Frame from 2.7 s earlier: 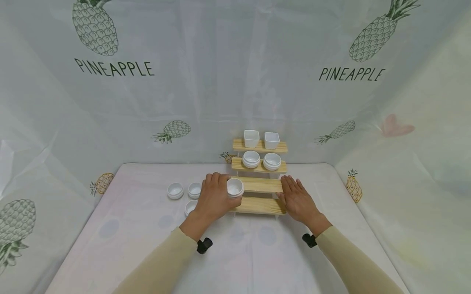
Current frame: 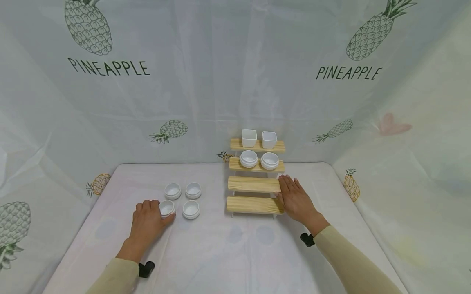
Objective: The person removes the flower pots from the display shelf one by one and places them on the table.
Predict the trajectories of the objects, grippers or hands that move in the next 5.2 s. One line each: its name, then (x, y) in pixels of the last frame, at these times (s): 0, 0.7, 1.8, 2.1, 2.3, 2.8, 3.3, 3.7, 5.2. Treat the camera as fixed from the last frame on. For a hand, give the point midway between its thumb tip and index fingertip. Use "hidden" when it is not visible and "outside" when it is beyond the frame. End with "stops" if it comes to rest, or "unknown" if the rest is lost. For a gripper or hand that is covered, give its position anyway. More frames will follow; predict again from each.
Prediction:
round white flower pot: (269, 161) (269, 161) (269, 161) (269, 161) (269, 161) (269, 161) (272, 161) (272, 161) (257, 198)
left hand: (162, 215) (162, 215) (163, 209) (183, 192) (210, 180) (259, 167) (270, 163) (271, 164) (256, 203)

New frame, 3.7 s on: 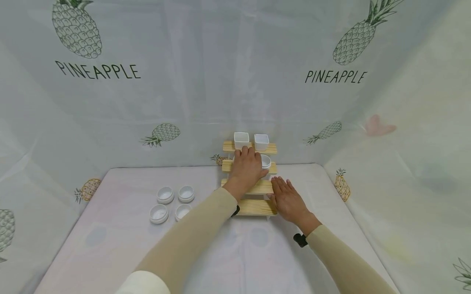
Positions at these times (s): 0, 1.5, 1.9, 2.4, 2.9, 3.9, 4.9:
round white flower pot: (264, 163) (250, 200) (212, 228) (185, 236) (181, 234) (180, 233) hidden
left hand: (263, 165) (249, 205) (211, 233) (184, 242) (179, 239) (177, 238) (223, 176)

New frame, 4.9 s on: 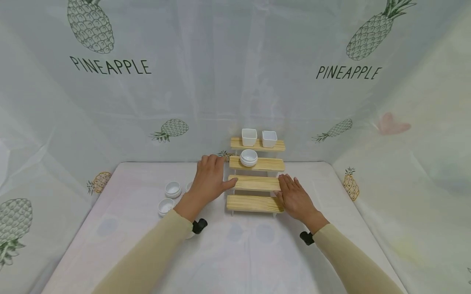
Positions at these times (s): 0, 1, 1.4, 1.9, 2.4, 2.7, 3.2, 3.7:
round white flower pot: (249, 158) (250, 157) (251, 158) (246, 163) (217, 173) (186, 186) (160, 217) (161, 226)
left hand: (231, 172) (248, 161) (249, 160) (244, 165) (215, 175) (183, 190) (156, 222) (156, 231)

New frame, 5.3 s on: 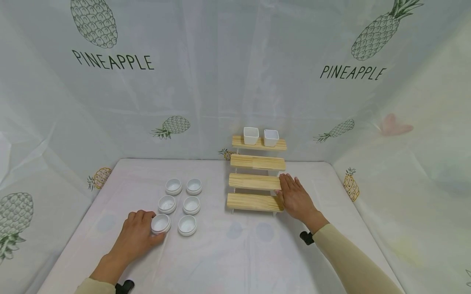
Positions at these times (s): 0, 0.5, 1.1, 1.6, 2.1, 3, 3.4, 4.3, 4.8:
square white flower pot: (271, 137) (271, 137) (271, 137) (271, 137) (271, 137) (274, 137) (275, 140) (254, 158) (225, 183)
left hand: (156, 229) (155, 224) (181, 183) (229, 149) (261, 139) (273, 138) (273, 140) (252, 160) (224, 185)

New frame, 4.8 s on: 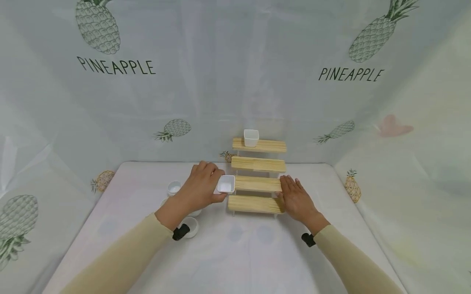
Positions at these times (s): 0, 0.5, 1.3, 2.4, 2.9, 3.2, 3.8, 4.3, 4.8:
square white flower pot: (226, 185) (207, 224) (188, 249) (183, 249) stops
left hand: (225, 187) (205, 228) (187, 254) (182, 253) (182, 254) (183, 252) (190, 219) (211, 177) (233, 150)

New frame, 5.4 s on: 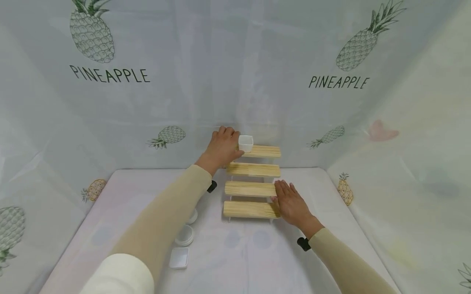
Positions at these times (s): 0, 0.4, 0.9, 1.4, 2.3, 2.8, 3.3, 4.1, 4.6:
square white flower pot: (246, 143) (246, 144) (246, 143) (244, 144) (221, 162) (198, 180) (174, 207) (150, 252) (153, 255)
left hand: (242, 144) (243, 143) (243, 144) (241, 145) (217, 164) (195, 183) (169, 210) (145, 257) (149, 261)

